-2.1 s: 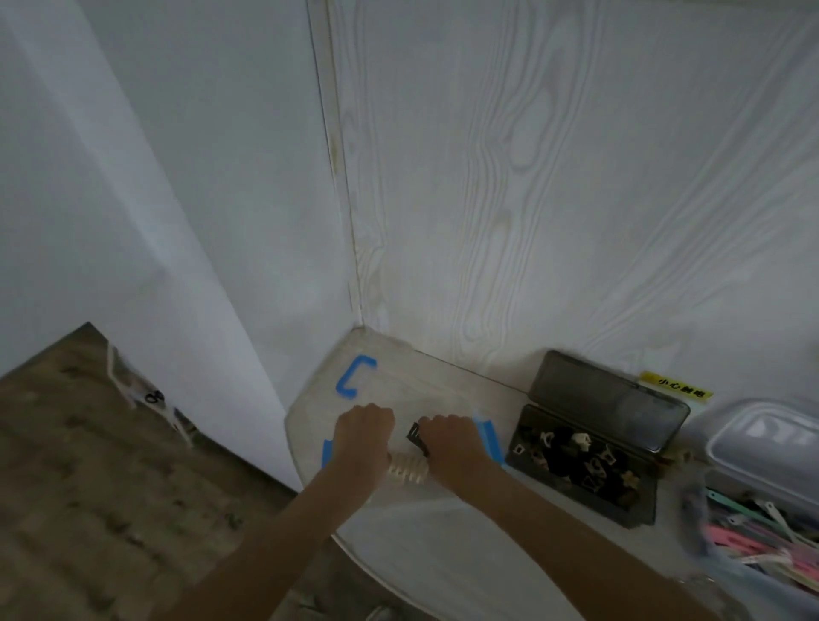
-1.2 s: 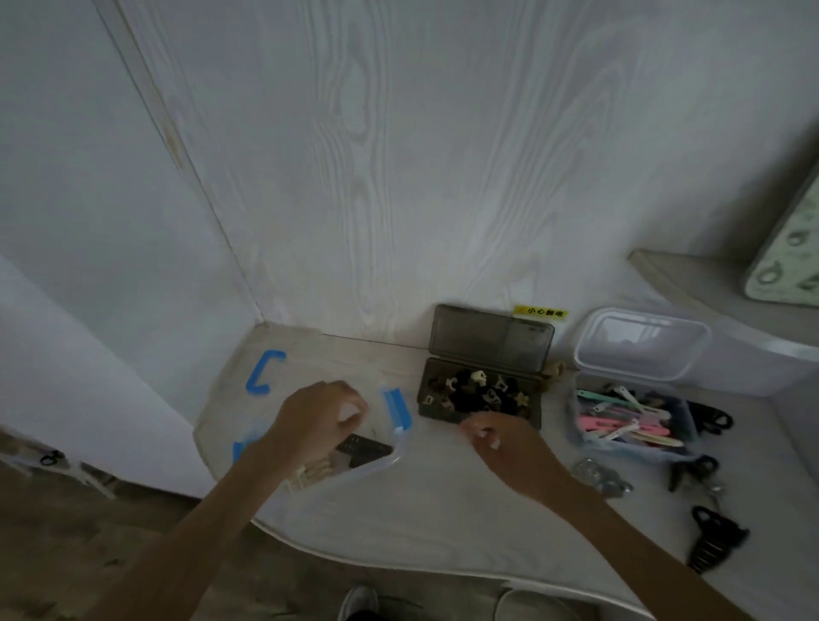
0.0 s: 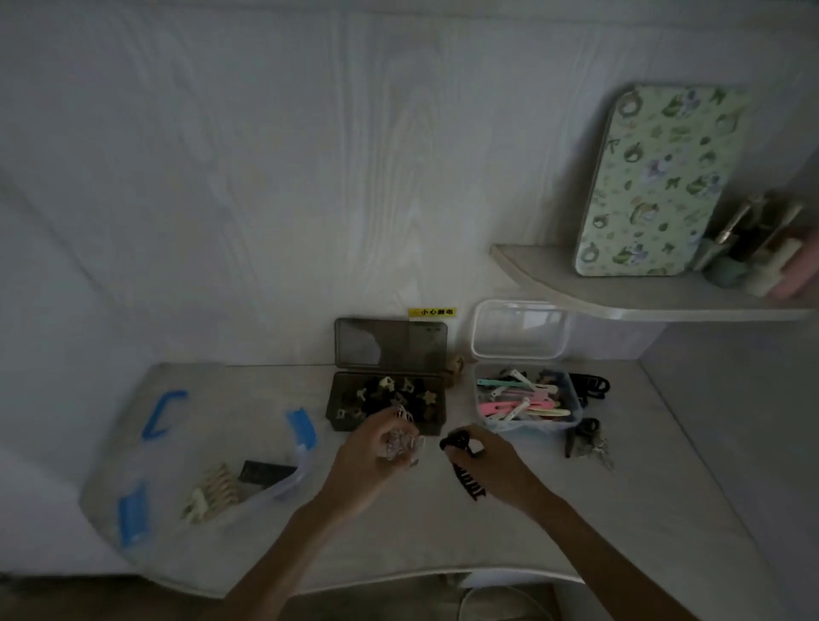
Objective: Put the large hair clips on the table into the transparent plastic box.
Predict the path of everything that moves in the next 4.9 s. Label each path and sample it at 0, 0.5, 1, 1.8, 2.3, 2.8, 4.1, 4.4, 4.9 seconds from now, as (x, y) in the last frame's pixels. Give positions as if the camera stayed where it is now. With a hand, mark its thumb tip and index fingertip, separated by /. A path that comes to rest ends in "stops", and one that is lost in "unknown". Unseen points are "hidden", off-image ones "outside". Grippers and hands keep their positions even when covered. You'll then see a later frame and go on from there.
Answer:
dark hinged box of small clips: (388, 391) (388, 391) (392, 389) (315, 377) (324, 376) stops
small clear box of colorful clips: (525, 397) (525, 397) (525, 397) (525, 397) (525, 397) (525, 397) (457, 382) stops
silver claw hair clip: (399, 439) (215, 444) (216, 460) (216, 485) stops
black claw hair clip: (463, 464) (266, 435) (260, 440) (252, 446) stops
tan claw hair clip: (454, 370) (454, 370) (454, 370) (441, 362) (389, 380) (249, 470) hidden hidden hidden
black looped claw hair clip: (589, 387) (589, 387) (589, 387) (589, 387) (589, 387) (589, 387) (589, 387) (589, 387) (561, 417)
dark slotted claw hair clip: (581, 434) (581, 434) (581, 434) (581, 434) (581, 434) (581, 434) (578, 422) (604, 464) (607, 459)
left hand: (421, 455)/(420, 433) (240, 454)/(222, 421) (298, 415)/(298, 394) (391, 367)/(400, 349) (384, 367)/(390, 358) (259, 419)/(264, 405) (507, 392)/(512, 378) (551, 390)/(580, 363) (531, 446)/(547, 419)
right hand: (445, 444)/(447, 438) (253, 440)/(258, 409) (419, 401)/(438, 376) (460, 372)/(447, 348) (403, 365)/(401, 359) (345, 407)/(328, 405) (572, 439)/(592, 411) (610, 487)/(608, 449) (610, 461)/(612, 451)

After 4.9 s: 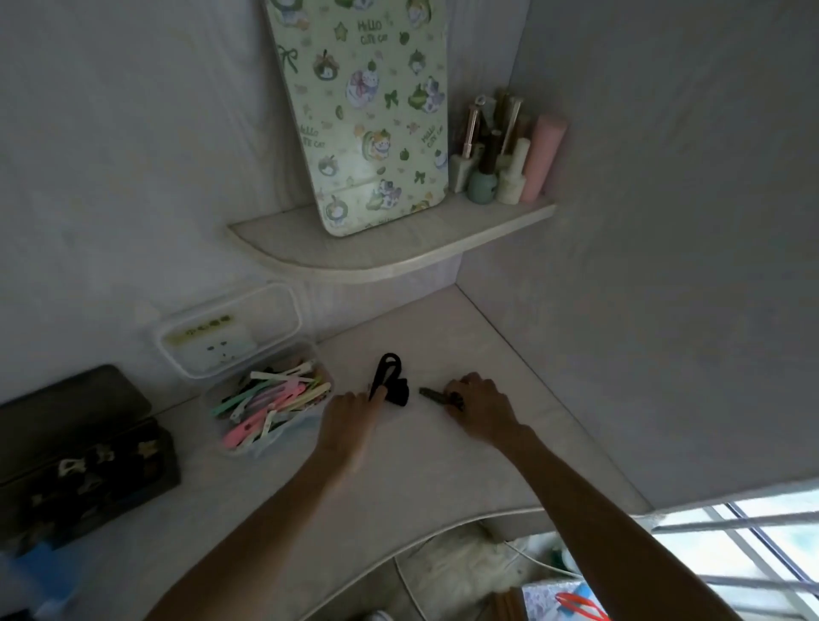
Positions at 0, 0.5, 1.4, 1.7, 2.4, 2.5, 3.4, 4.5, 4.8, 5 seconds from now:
black looped claw hair clip: (389, 380) (285, 425) outside outside outside stops
dark slotted claw hair clip: (443, 398) (350, 392) outside outside outside stops
shiny metal claw hair clip: (424, 417) (424, 417) (424, 417) (424, 417) (424, 417) (424, 417) (362, 467) outside outside outside
small dark hair clip: hidden hidden hidden hidden (431, 409) (431, 409) hidden (69, 502) hidden hidden
left hand: (371, 422)/(379, 385) (271, 450)/(272, 422) outside outside (49, 516)/(39, 492) (199, 467)/(209, 433) (364, 438)/(370, 454) outside outside outside
right hand: (445, 401)/(446, 387) (346, 391)/(346, 392) outside outside (226, 460)/(196, 457) (331, 414)/(309, 412) (371, 456)/(364, 443) (100, 464)/(97, 475) (70, 491)/(73, 490) outside

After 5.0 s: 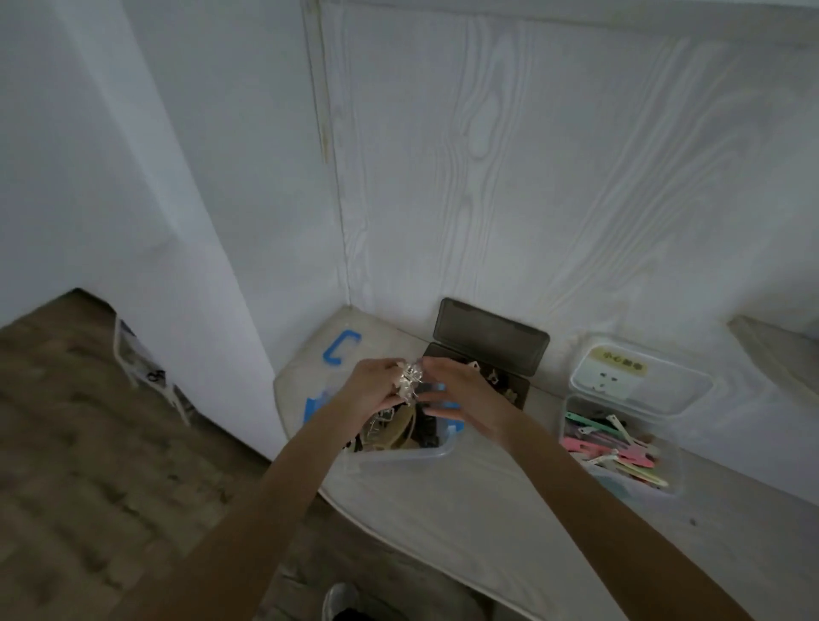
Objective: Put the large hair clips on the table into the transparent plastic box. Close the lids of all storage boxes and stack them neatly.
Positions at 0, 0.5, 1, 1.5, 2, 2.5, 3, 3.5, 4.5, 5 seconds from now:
clear plastic box with blue latches: (390, 425) (390, 425) (390, 425) (390, 425) (390, 425) (390, 425) (390, 425) (386, 419) (350, 342) (357, 313)
clear lid with blue handle: (346, 350) (346, 350) (346, 350) (343, 357) (332, 333) (393, 400) (389, 407) (388, 405) (352, 332) (360, 305)
shiny metal claw hair clip: (408, 380) (394, 398) (403, 407) (403, 407) (403, 407) hidden hidden hidden hidden hidden
left hand: (405, 372)/(413, 368) (326, 383)/(333, 374) (301, 381)/(285, 387) (320, 370)/(311, 383) (300, 346)/(302, 352) (333, 390)/(329, 384) (335, 399)/(318, 401) (331, 412)/(317, 416) (346, 363)/(315, 332) (364, 337)/(330, 318)
right hand: (422, 368)/(414, 369) (382, 394)/(397, 382) (391, 353)/(406, 368) (357, 340)/(356, 347) (352, 300)/(348, 315) (448, 381)/(440, 368) (439, 392)/(447, 371) (436, 413)/(444, 415) (385, 382)/(388, 344) (404, 339)/(397, 317)

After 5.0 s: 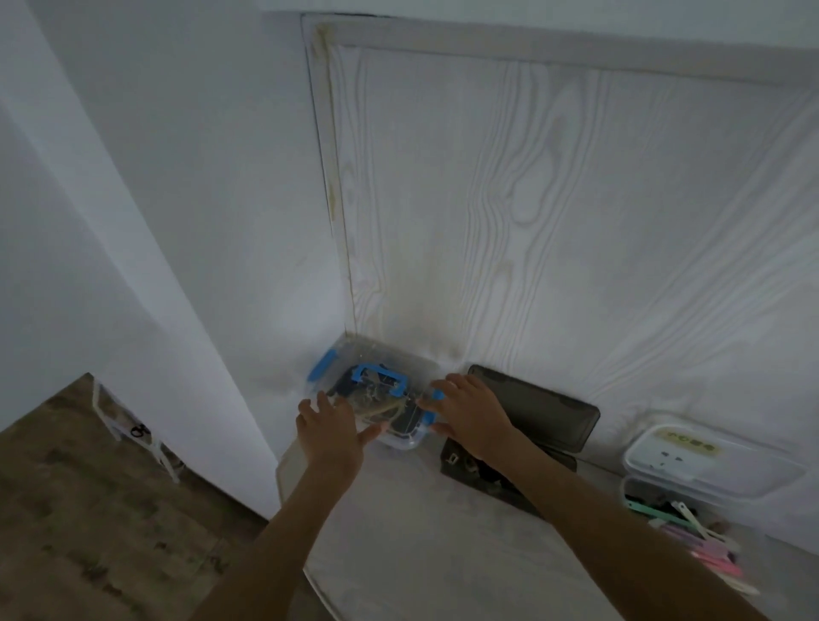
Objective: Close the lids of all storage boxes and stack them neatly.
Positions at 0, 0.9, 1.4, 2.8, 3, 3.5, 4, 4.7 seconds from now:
dark hinged box of small clips: (521, 442) (517, 454) (506, 467) (518, 471) (495, 422) (376, 358) (378, 354) (390, 362)
left hand: (381, 420)/(339, 395) (491, 403)/(499, 368) (453, 510)/(470, 468) (474, 478)/(464, 473) (439, 407)/(437, 420) (336, 366)/(323, 364) (338, 353)/(335, 357) (633, 450)/(615, 425)
right hand: (429, 420)/(417, 392) (597, 432)/(598, 395) (558, 518)/(546, 475) (594, 516)/(580, 482) (575, 461)/(562, 438) (432, 377)/(434, 368) (427, 378)/(432, 371) (785, 544)/(764, 521)

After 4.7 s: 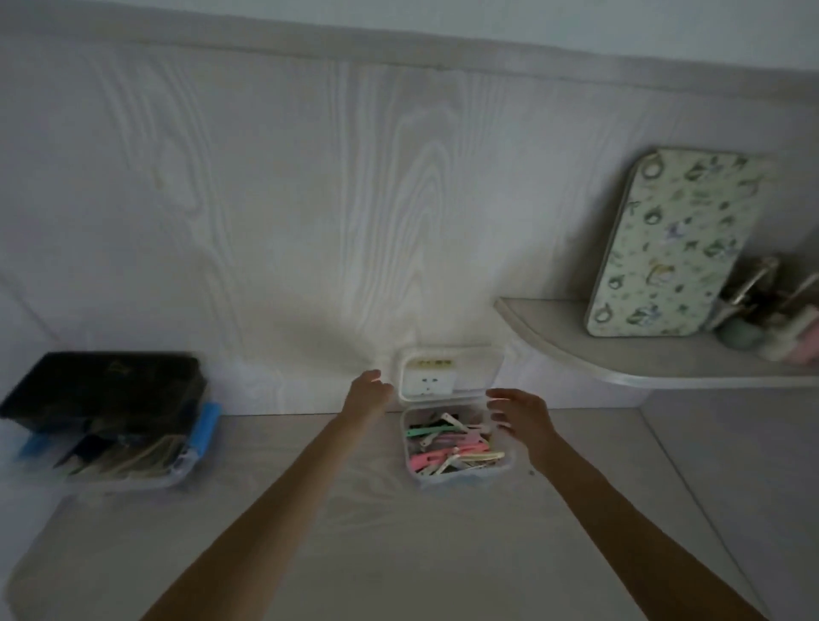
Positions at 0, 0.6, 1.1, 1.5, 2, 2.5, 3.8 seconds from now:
small clear box of colorful clips: (454, 443) (456, 451) (450, 449) (447, 443) (446, 438) (447, 441) (64, 367)
left hand: (390, 387)/(381, 372) (431, 496)/(434, 422) (442, 509)/(448, 453) (439, 482)/(449, 434) (417, 511)/(437, 457) (408, 478)/(408, 470) outside
right hand: (495, 411)/(485, 400) (505, 495)/(491, 418) (474, 497)/(469, 455) (475, 501)/(463, 443) (467, 488)/(459, 441) (484, 445)/(483, 437) (116, 363)/(128, 366)

